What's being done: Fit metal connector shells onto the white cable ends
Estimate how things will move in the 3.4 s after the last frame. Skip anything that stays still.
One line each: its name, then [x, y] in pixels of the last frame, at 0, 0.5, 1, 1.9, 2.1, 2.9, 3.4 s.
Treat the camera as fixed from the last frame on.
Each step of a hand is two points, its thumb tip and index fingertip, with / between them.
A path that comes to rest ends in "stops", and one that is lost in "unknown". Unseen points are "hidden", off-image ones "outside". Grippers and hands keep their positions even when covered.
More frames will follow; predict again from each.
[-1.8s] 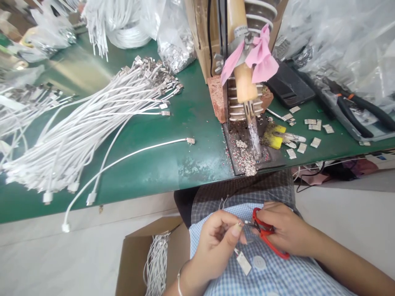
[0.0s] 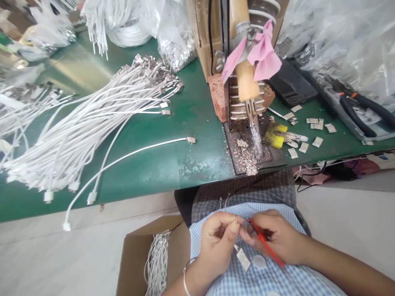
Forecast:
red-handled scissors: [260, 236] [262, 229] [263, 224] [260, 238] [259, 239] [260, 232] [262, 231]
short white cable with connector: [237, 248] [241, 251] [240, 251] [240, 247] [238, 246] [231, 257] [236, 256]
left hand: [237, 226]/[243, 225] [241, 227]/[247, 227] [241, 228]/[246, 232] [240, 225]/[246, 223] [240, 222]/[245, 220] [235, 231]/[237, 231] [239, 231]/[241, 232]
right hand: [244, 236]/[267, 239] [255, 226]/[272, 235] [262, 215]/[267, 228] [240, 245]/[258, 244] [238, 245]/[257, 247] [256, 226]/[266, 234] [259, 225]/[269, 235]

